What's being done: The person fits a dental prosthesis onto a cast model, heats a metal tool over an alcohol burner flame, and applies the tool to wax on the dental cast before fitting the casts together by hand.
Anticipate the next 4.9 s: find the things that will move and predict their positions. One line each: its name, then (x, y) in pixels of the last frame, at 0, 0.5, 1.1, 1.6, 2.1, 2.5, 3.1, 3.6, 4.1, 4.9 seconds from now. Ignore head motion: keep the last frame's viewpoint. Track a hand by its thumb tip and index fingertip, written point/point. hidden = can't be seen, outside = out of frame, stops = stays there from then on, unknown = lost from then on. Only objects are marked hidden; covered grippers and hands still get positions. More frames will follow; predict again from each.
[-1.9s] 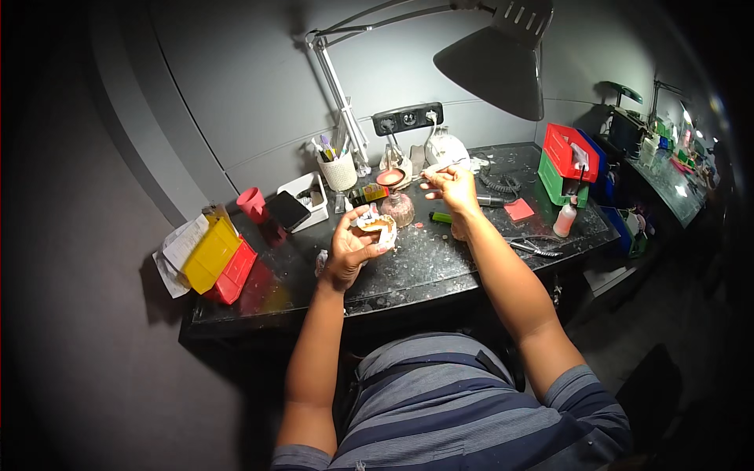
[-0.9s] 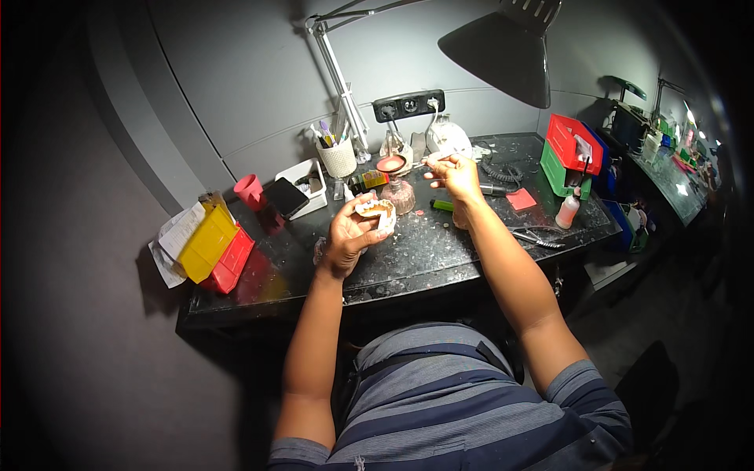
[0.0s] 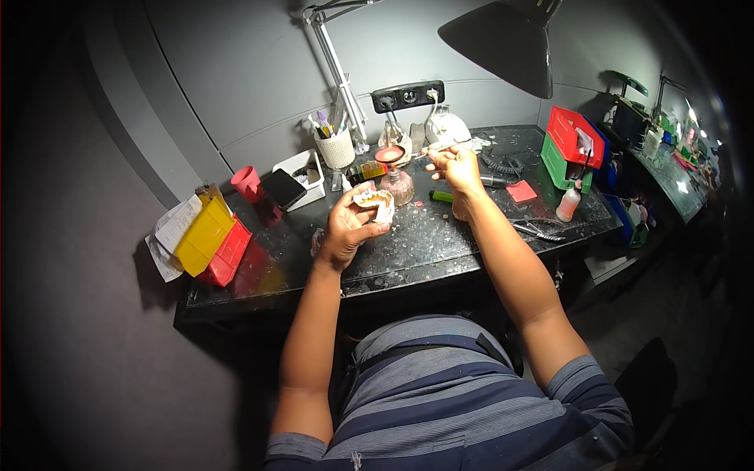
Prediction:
right hand: (429, 149)/(429, 145) (441, 152)/(446, 158) (426, 137)/(426, 139) (424, 137)/(425, 140) (427, 138)/(428, 140) (426, 138)/(426, 141) (427, 138)/(427, 142) stops

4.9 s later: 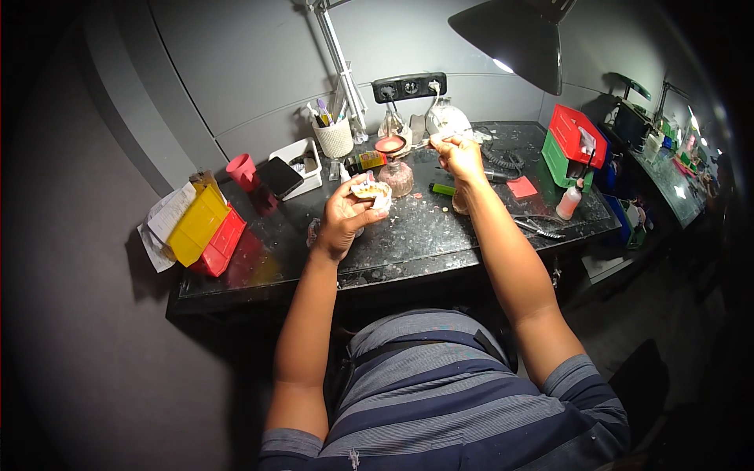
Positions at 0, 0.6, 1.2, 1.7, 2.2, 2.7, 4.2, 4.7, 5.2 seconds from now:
thin metal wax tool: (436, 144) (435, 145) (426, 146) (411, 162) (418, 149) (432, 138) (434, 147) (414, 166) (425, 154)
left hand: (379, 209)/(368, 173) (377, 206)/(362, 173) (376, 206)/(360, 175) (378, 203)/(365, 177) (378, 201)/(366, 176) (375, 200)/(365, 176) (361, 190)/(366, 177) (352, 185)/(369, 180) (343, 180)/(361, 178)
right hand: (431, 136)/(430, 139) (430, 136)/(430, 139) (424, 142)/(425, 143) (411, 155)/(410, 154) (418, 146)/(419, 144) (429, 129)/(427, 134) (432, 142)/(430, 145) (416, 158)/(414, 156) (424, 148)/(422, 151)

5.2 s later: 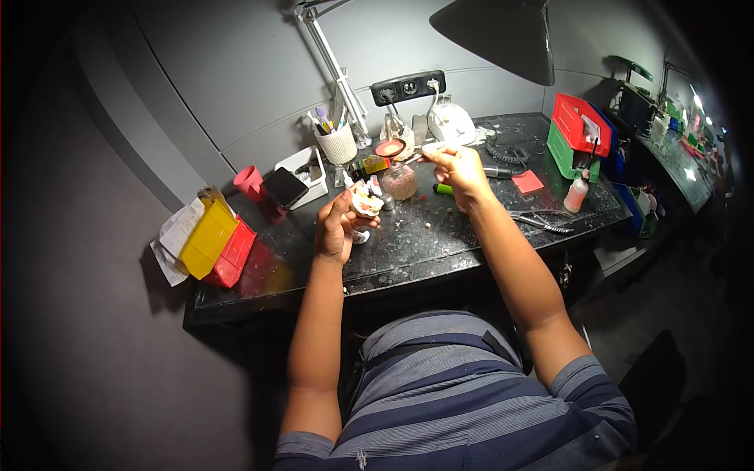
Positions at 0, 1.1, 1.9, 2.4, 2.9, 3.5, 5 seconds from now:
plaster dental cast with wax: (365, 204) (372, 198) (374, 197) (378, 197) (384, 201) stops
thin metal wax tool: (424, 157) (421, 183) (421, 183) hidden hidden hidden hidden
left hand: (345, 189)/(364, 184) (358, 199)/(358, 174) (364, 203)/(358, 174) (370, 205)/(362, 174) (379, 212)/(370, 175) (383, 214)/(375, 177) (393, 221)/(379, 178)
right hand: (424, 150)/(423, 153) (430, 224)/(430, 220) (423, 209)/(422, 201) (404, 174)/(402, 168) (402, 178)/(398, 172) (393, 185)/(391, 181) (391, 191)/(392, 175)

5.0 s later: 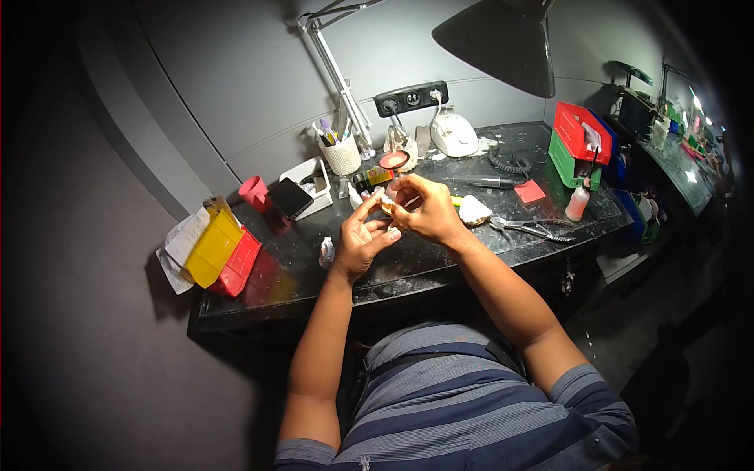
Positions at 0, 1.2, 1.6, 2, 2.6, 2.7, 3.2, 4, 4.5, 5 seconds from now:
plaster dental cast with wax: (390, 212) (390, 211) (390, 211) (388, 210) (388, 210) (388, 209) (389, 210) (381, 211) (358, 219) (355, 219)
left hand: (397, 231)/(383, 188) (393, 232)/(382, 187) (393, 233)/(382, 186) (391, 233)/(382, 187) (390, 234)/(381, 187) (390, 234)/(381, 186) (390, 234)/(381, 187) (359, 216)/(370, 184) (323, 208)/(358, 184) (318, 206)/(357, 183)
right hand: (395, 202)/(396, 186) (396, 203)/(399, 188) (395, 202)/(396, 188) (395, 202)/(395, 189) (394, 201)/(395, 189) (395, 201)/(395, 189) (392, 202)/(394, 190) (452, 184)/(455, 176) (443, 190)/(445, 180) (429, 195)/(431, 186)

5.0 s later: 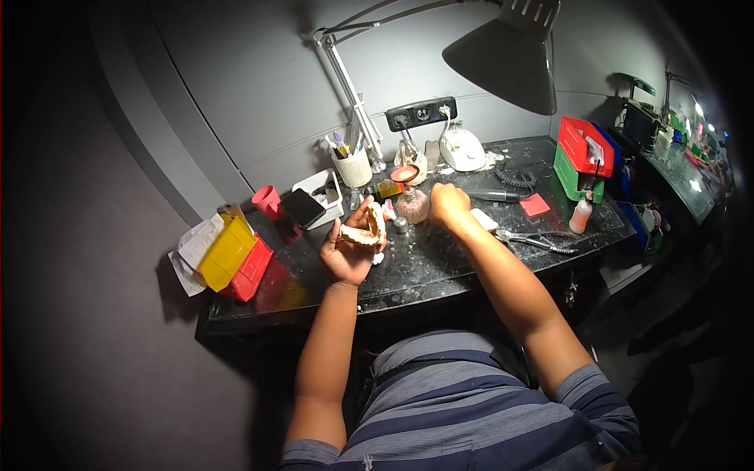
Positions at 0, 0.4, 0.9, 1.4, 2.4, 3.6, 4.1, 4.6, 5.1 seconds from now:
plaster dental cast with wax: (366, 230) (368, 230) (369, 230) (367, 228) (374, 220) (378, 220) stops
thin metal wax tool: hidden hidden hidden (454, 185) (440, 152) (434, 170) (418, 180) (409, 185) (419, 181)
left hand: (331, 216)/(368, 195) (334, 216)/(368, 196) (335, 215)/(371, 195) (335, 215)/(370, 195) (339, 213)/(373, 197) (345, 210)/(375, 198) (354, 209)/(380, 202) stops
right hand: (437, 208)/(439, 200) (438, 215)/(439, 205) (443, 212)/(445, 207) (456, 188)/(463, 187) (432, 153)/(434, 156) (436, 162)/(436, 164) (415, 183)/(414, 182) (408, 192)/(407, 191) (417, 181)/(420, 184)

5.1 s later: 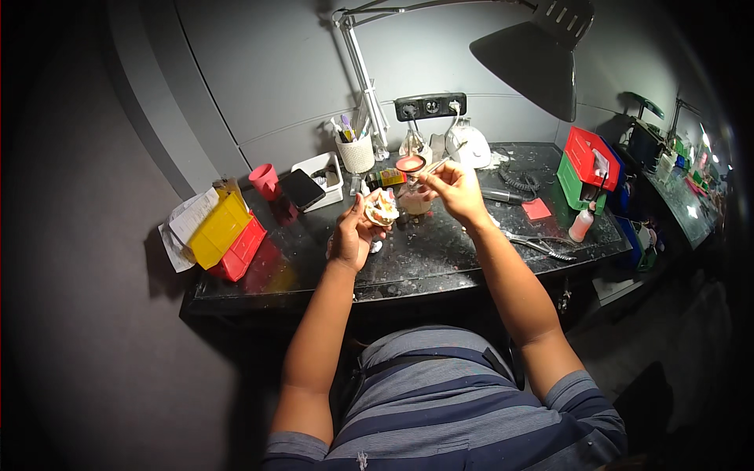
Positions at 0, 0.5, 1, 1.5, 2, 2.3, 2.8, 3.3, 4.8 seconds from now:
plaster dental cast with wax: (381, 210) (371, 212) (374, 210) (390, 210) (416, 264) (414, 269) (411, 273) (411, 275) (420, 283)
thin metal wax tool: (426, 172) (443, 203) stops
left hand: (355, 192)/(381, 190) (350, 198)/(375, 190) (353, 202)/(372, 184) (377, 212)/(377, 182) (426, 284)/(410, 240) (431, 286)/(412, 244) (431, 293)/(404, 242) (433, 296)/(402, 243) (435, 306)/(407, 250)
right hand: (422, 173)/(424, 176) (441, 200)/(452, 202) (420, 216)/(421, 214) (421, 190)/(423, 187) (430, 248)/(434, 238) (426, 269)/(428, 254) (425, 272)/(423, 254) (425, 273)/(422, 257) (435, 287)/(429, 276)

